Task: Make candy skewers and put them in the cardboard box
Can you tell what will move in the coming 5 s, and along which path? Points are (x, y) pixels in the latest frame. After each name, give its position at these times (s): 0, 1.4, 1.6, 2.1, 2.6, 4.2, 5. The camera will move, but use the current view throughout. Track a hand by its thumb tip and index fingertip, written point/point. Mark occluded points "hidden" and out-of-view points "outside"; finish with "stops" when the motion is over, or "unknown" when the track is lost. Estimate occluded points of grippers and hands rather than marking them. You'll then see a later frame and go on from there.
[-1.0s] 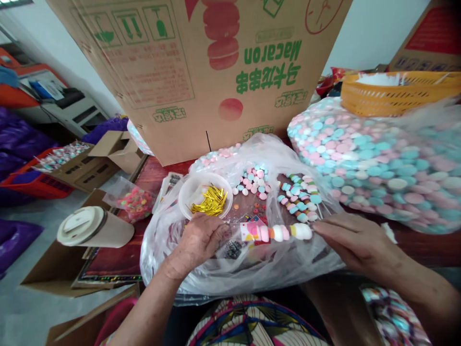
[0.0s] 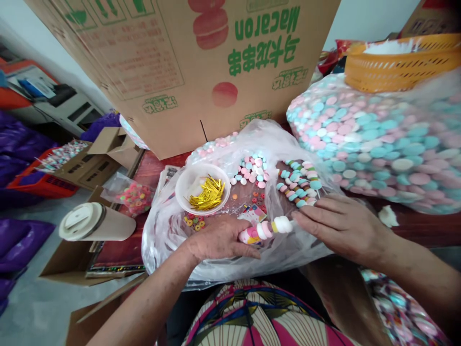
pink and white candy skewer: (265, 230) (264, 230) (263, 239) (261, 233) stops
clear printed candy wrapper: (249, 235) (257, 232) (260, 239) (251, 233) hidden (256, 230) (256, 233)
left hand: (262, 255)/(249, 241) (274, 257)/(264, 224) (273, 264)/(272, 222) (251, 241)/(244, 232) unknown
right hand: (314, 222)/(292, 224) (306, 227)/(289, 227) (294, 236)/(280, 237) (304, 236)/(289, 238) (304, 233)/(290, 237) (304, 233)/(302, 241) (282, 229)/(292, 239)

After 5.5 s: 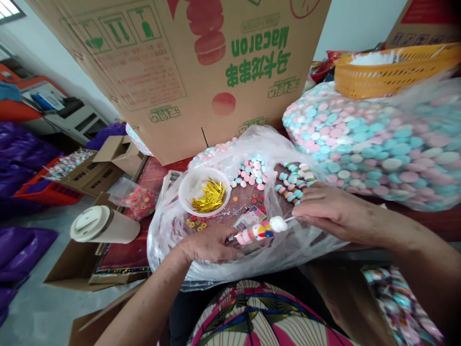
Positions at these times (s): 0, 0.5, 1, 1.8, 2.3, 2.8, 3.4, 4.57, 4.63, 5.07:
pink and white candy skewer: (261, 231) (252, 228) (250, 227) (252, 223) (250, 223) (255, 229) (248, 230) (209, 277) (205, 280) (226, 254)
clear printed candy wrapper: (252, 235) (248, 229) (250, 226) (252, 224) (252, 222) (255, 229) (248, 230) (208, 279) (204, 281) (226, 254)
left hand: (245, 256)/(239, 251) (243, 237)/(239, 229) (245, 228)/(239, 222) (242, 226)/(240, 222) (244, 229)/(242, 225) (267, 244)/(264, 228) (241, 225)/(245, 231) (226, 261)/(224, 271) (223, 266)/(220, 275) (205, 259)/(210, 255)
right hand: (298, 217)/(306, 228) (289, 223)/(294, 233) (277, 225)/(283, 234) (282, 218)/(273, 218) (273, 213)/(260, 202) (268, 224)/(272, 233) (255, 223)/(250, 224) (226, 251)/(214, 246) (224, 252)/(215, 247) (213, 249)/(219, 259)

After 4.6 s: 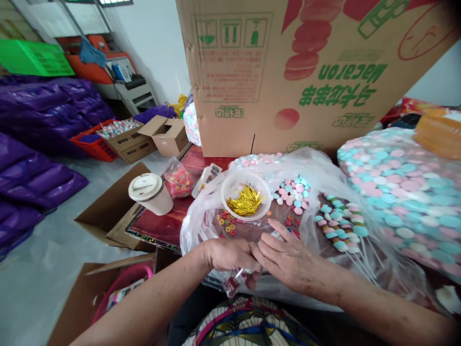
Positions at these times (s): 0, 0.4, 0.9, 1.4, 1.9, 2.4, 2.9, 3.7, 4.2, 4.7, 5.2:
pink and white candy skewer: (239, 279) (262, 262) (210, 239) (235, 235) (243, 248) (251, 263) (282, 225) (281, 196) hidden hidden hidden
clear printed candy wrapper: (238, 280) (262, 262) (210, 243) (235, 237) (243, 251) (250, 264) (282, 225) (281, 196) hidden hidden hidden
gold twist tie: hidden hidden (245, 190) (251, 216) (254, 221) (260, 236) (278, 255) hidden hidden hidden hidden
clear printed candy wrapper: hidden hidden hidden hidden hidden hidden hidden hidden hidden (279, 243) (293, 236)
left hand: (260, 272)/(256, 281) (239, 258)/(242, 256) (219, 225)/(220, 231) (245, 211)/(245, 216) (255, 223)/(254, 236) (263, 238)/(260, 231) (243, 199)/(275, 212) (292, 229)/(282, 240) (284, 233)/(272, 223) (282, 231)/(283, 231) (296, 246)/(287, 251)
right hand: (265, 259)/(252, 251) (249, 251)/(254, 263) (249, 197)/(248, 201) (256, 216)/(255, 221) (256, 224)/(247, 202) (257, 239)/(259, 248) (299, 243)/(297, 256) (291, 249)/(288, 256) outside (416, 295)/(409, 278) (303, 237)/(309, 253)

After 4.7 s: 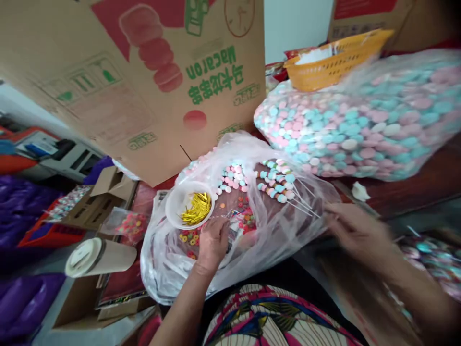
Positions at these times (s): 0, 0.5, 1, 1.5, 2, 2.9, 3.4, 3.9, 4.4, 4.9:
blue and pink candy skewer: hidden hidden hidden hidden (278, 195) (255, 211) (262, 208) (261, 210) (273, 193) (244, 189)
clear printed candy wrapper: (230, 234) (234, 222) (230, 228) (231, 227) (225, 227) (221, 232) (222, 229) (223, 229) (225, 229) (229, 224)
left hand: (228, 222)/(231, 221) (238, 229)/(235, 238) (225, 230)/(231, 235) (234, 233)/(233, 242) (215, 233)/(224, 231) (210, 232)/(219, 225) (213, 235)/(223, 228) (213, 231)/(224, 225) (216, 230)/(226, 229) (227, 233)/(232, 235)
right hand: (321, 217)/(315, 207) (240, 219)/(250, 229) (284, 204)/(286, 202) (238, 223)/(250, 235) (299, 203)/(294, 206) (296, 206)/(277, 207) (298, 210)/(283, 206) (299, 208)/(284, 209) (292, 209)/(286, 207) (238, 213)/(248, 222)

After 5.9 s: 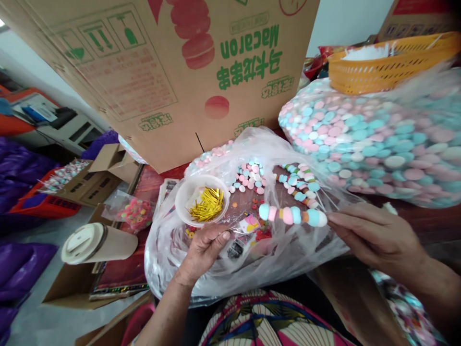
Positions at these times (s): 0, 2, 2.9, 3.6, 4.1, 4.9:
blue and pink candy skewer: (292, 215) (268, 241) (248, 236) (250, 236) (252, 244) (251, 236)
clear printed candy wrapper: (241, 235) (255, 245) (244, 237) (249, 237) (251, 245) (248, 236)
left hand: (229, 236)/(238, 235) (275, 267)/(266, 255) (237, 244)/(235, 240) (261, 250)/(250, 231) (251, 256)/(253, 259) (253, 256)/(242, 237)
right hand: (336, 223)/(324, 220) (302, 231)/(297, 241) (278, 233)/(289, 242) (282, 224)/(284, 233) (276, 232)/(284, 240) (282, 230)/(295, 241)

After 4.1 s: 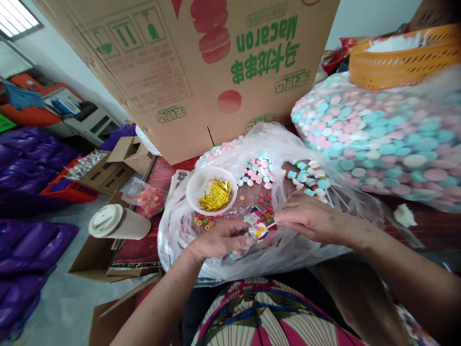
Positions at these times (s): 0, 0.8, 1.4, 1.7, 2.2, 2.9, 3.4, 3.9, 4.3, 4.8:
blue and pink candy skewer: (257, 232) (257, 224) (258, 229) (256, 233) (255, 242) (255, 234) (255, 233) (259, 237) (248, 231) (236, 226)
clear printed candy wrapper: (256, 232) (253, 225) (254, 230) (253, 236) (255, 242) (254, 234) (251, 232) (259, 237) (248, 231) (236, 226)
left hand: (255, 241)/(258, 245) (258, 242)/(247, 226) (267, 248)/(265, 231) (268, 260)/(270, 237) (279, 268)/(269, 252) (263, 250)/(260, 235) (256, 248)/(242, 221) (269, 253)/(256, 236) (253, 235)/(258, 231) (238, 220)/(238, 232)
right hand: (282, 221)/(288, 230) (287, 219)/(300, 231) (285, 217)/(301, 226) (284, 218)/(297, 228) (276, 238)/(279, 244) (285, 226)/(297, 237) (294, 229)/(300, 241) (275, 233)/(280, 241) (261, 218)/(269, 228) (243, 222)/(240, 213)

